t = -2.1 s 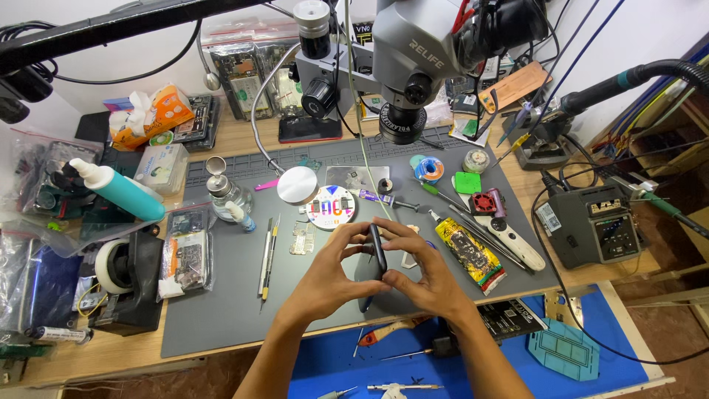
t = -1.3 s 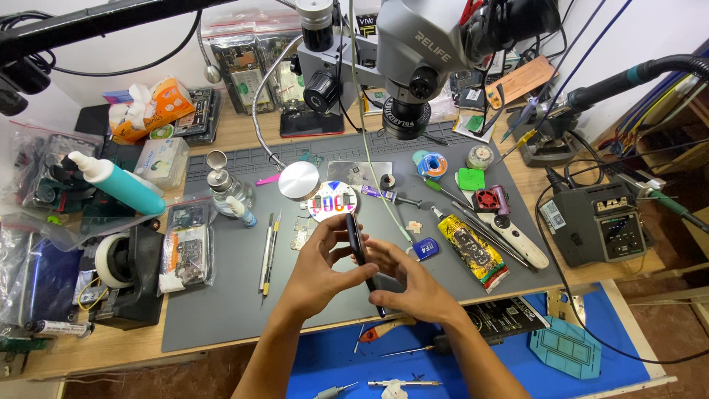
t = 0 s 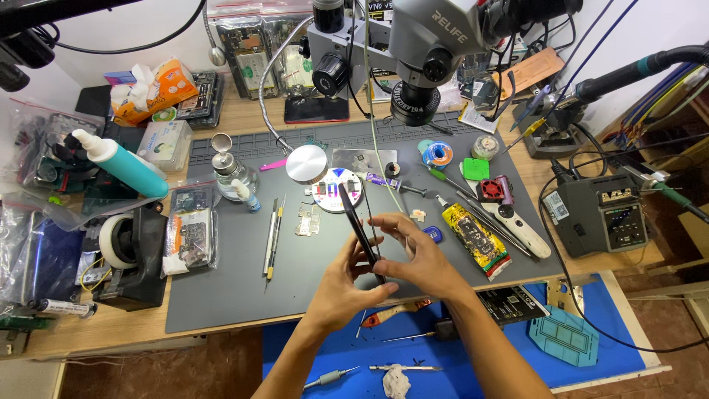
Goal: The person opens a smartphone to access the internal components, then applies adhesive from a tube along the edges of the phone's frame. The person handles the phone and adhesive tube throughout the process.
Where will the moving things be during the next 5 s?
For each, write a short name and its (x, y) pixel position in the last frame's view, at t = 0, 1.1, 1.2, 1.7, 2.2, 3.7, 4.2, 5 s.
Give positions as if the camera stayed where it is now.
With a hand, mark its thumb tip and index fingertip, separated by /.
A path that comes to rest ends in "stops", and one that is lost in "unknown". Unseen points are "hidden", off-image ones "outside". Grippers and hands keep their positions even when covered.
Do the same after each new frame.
black smartphone: (361, 233) (360, 237) (352, 235) (327, 242) (325, 239) (321, 242) (318, 243) (328, 255)
blue protective film strip: hidden (365, 254) (355, 251) (325, 252) (322, 250) (323, 252) (323, 251) (328, 256)
left hand: (396, 284)/(376, 224) (385, 277)/(351, 232) (378, 270)/(328, 226) (346, 262)/(303, 245) (347, 262)/(285, 243) (347, 263)/(295, 242) (348, 264)/(302, 243) (351, 267)/(309, 254)
right hand: (373, 266)/(371, 221) (391, 261)/(383, 218) (386, 253)/(393, 225) (356, 276)/(344, 255) (349, 273)/(337, 256) (358, 273)/(341, 260) (360, 274)/(342, 257) (350, 266)/(348, 263)

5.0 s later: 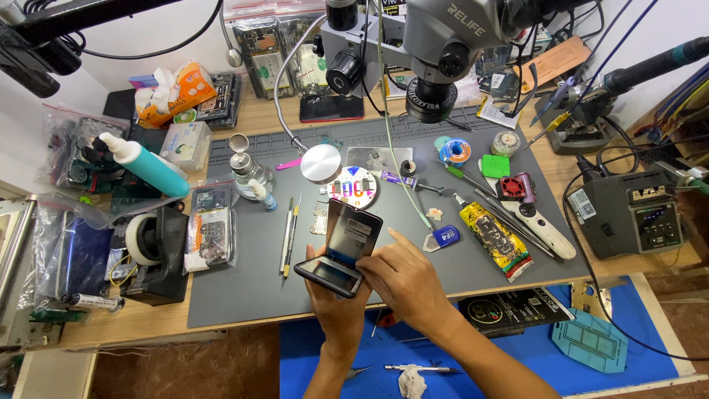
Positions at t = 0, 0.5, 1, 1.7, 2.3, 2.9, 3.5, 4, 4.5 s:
black smartphone: (341, 255) (340, 260) (339, 266) (333, 262) (342, 265) (341, 265) (343, 276) (350, 286) (338, 274)
blue protective film strip: (341, 256) (340, 257) (339, 259) (338, 257) (343, 261) (340, 258) (343, 258) (349, 262) (392, 273)
right hand: (363, 266)/(361, 264) (363, 276)/(358, 262) (372, 270)/(361, 262) (367, 273)/(357, 259) (365, 270)/(364, 267) (364, 277)/(361, 265) (372, 268)/(360, 268) (374, 273)/(361, 274) (420, 279)/(419, 277)

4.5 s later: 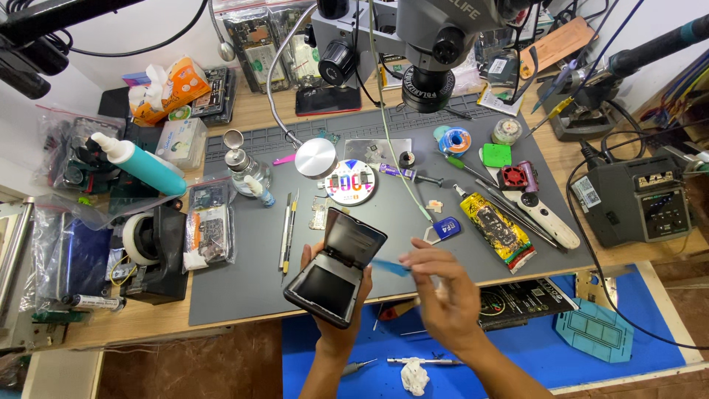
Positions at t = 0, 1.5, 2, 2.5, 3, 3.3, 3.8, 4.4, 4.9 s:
black smartphone: (336, 269) (361, 260) (363, 249) (361, 248) (348, 245) (337, 253) stops
blue protective film strip: (390, 267) (424, 380) stops
small silver tube cap: (459, 190) (459, 190) (459, 190) (459, 190) (459, 188) (460, 187) (457, 182) (444, 181) (428, 205)
left hand: (369, 267)/(313, 252) (396, 321)/(353, 231) (361, 250)/(341, 203) (361, 241)/(340, 207) (312, 228)/(309, 218) (287, 243)/(297, 227) (284, 245)/(296, 234) (294, 246)/(301, 227) (293, 247)/(298, 231)
right hand: (418, 273)/(416, 271) (364, 292)/(352, 242) (368, 276)/(350, 227) (369, 278)/(346, 230) (456, 195)/(466, 187) (459, 189)/(465, 190) (464, 176)/(466, 179) (449, 184)/(451, 181) (433, 213)/(428, 198)

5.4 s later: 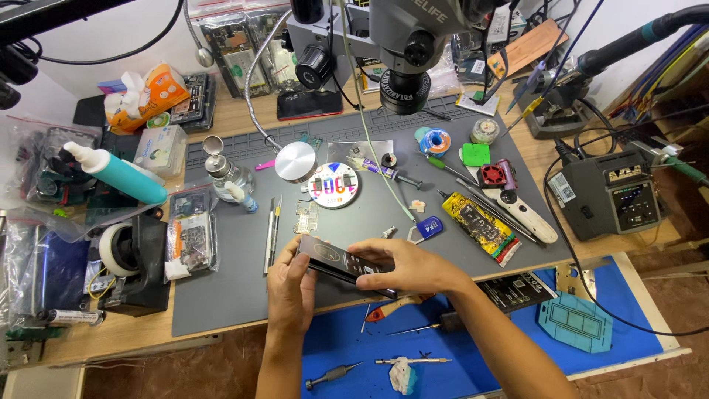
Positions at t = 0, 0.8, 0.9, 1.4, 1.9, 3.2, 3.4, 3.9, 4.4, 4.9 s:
black smartphone: (346, 266) (345, 266) (345, 266) (346, 267) (327, 257) (327, 253) stops
yellow and black adhesive tube: (481, 227) (481, 227) (481, 227) (481, 227) (478, 220) (501, 233) (491, 233) (435, 245) (412, 258) (336, 279)
left hand: (305, 254)/(312, 234) (305, 256)/(307, 237) (305, 257)/(305, 237) (306, 256)/(308, 238) (278, 257)/(288, 244) (279, 260)/(286, 248) (279, 261)/(278, 250) stops
right hand: (359, 285)/(347, 252) (356, 283)/(343, 257) (358, 284)/(341, 258) (360, 284)/(341, 256) (477, 239)/(503, 218) (507, 244)/(500, 220) (508, 241)/(487, 224) (457, 248)/(452, 218) (413, 269)/(431, 215) (342, 288)/(343, 262)

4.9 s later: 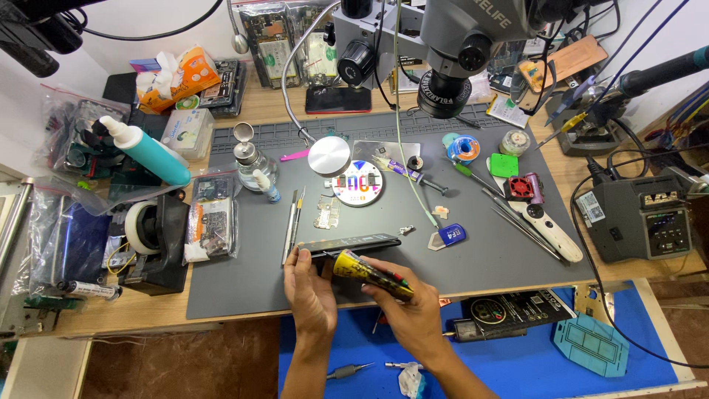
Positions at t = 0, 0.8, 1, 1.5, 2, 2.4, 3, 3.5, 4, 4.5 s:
black smartphone: (348, 245) (349, 245) (349, 246) (344, 251) (373, 324) (417, 348) stops
yellow and black adhesive tube: (372, 276) (350, 279) (348, 280) (451, 244) (414, 278) (428, 297) (428, 297) (428, 297) (426, 294) (411, 276)
left hand: (304, 253)/(301, 246) (304, 256)/(300, 244) (305, 257)/(299, 244) (300, 262)/(293, 239) (314, 290)/(342, 272) (366, 299)/(395, 288) (373, 300)/(402, 290) (371, 300)/(400, 290) (371, 298)/(397, 287) (366, 296)/(392, 290)
right hand: (366, 286)/(369, 260) (345, 290)/(348, 264) (345, 291)/(347, 266) (441, 259)/(463, 238) (410, 320)/(401, 285) (414, 255)/(408, 251) (397, 247)/(402, 250) (432, 230)/(445, 251) (450, 326)/(451, 310) (425, 308)/(415, 286)

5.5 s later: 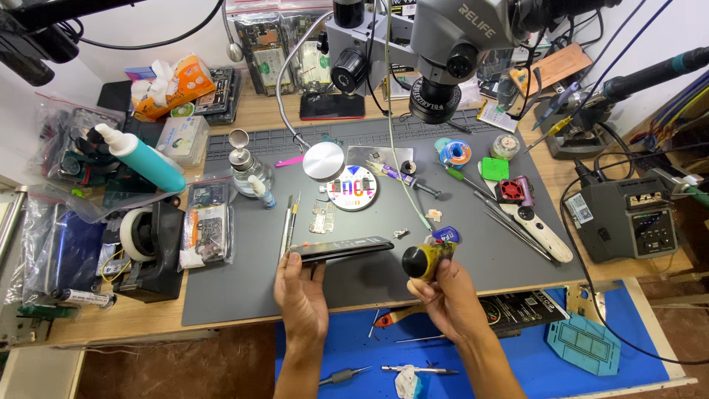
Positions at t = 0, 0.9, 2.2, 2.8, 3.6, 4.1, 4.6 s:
yellow and black adhesive tube: (428, 258) (356, 275) (357, 274) (359, 274) (364, 273) (369, 271) (373, 269)
right hand: (444, 260)/(417, 264) (351, 286)/(354, 261) (354, 283)/(354, 260) (356, 281)/(356, 260) (361, 280)/(360, 260) (365, 278)/(365, 259) (369, 277)/(369, 260)

